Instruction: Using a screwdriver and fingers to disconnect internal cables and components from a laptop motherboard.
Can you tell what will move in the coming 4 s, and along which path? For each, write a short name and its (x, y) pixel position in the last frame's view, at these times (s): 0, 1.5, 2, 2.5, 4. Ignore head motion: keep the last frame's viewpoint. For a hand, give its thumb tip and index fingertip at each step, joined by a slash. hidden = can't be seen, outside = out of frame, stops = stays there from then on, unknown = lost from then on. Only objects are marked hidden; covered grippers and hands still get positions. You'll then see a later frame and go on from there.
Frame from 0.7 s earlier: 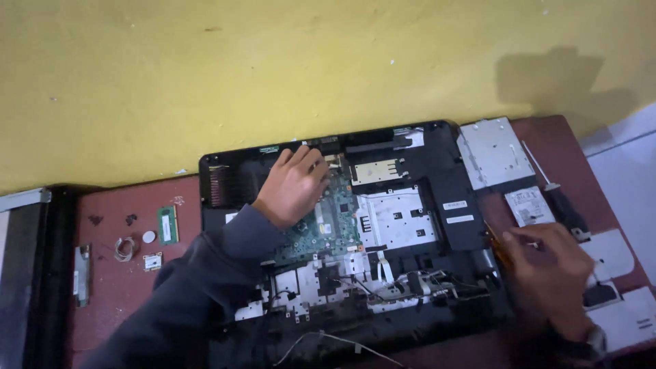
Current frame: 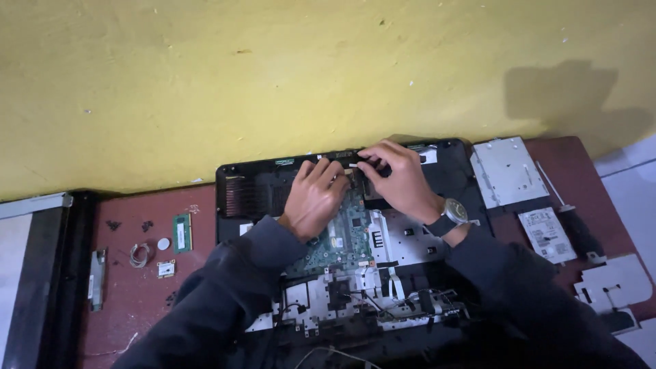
thin black cable with white connector: (357, 165) (356, 152) (361, 154) (359, 150) (357, 149)
left hand: (349, 181)/(340, 187) (349, 183)/(343, 186) (353, 264)/(350, 259) (307, 366)/(307, 365) (276, 368)/(274, 368)

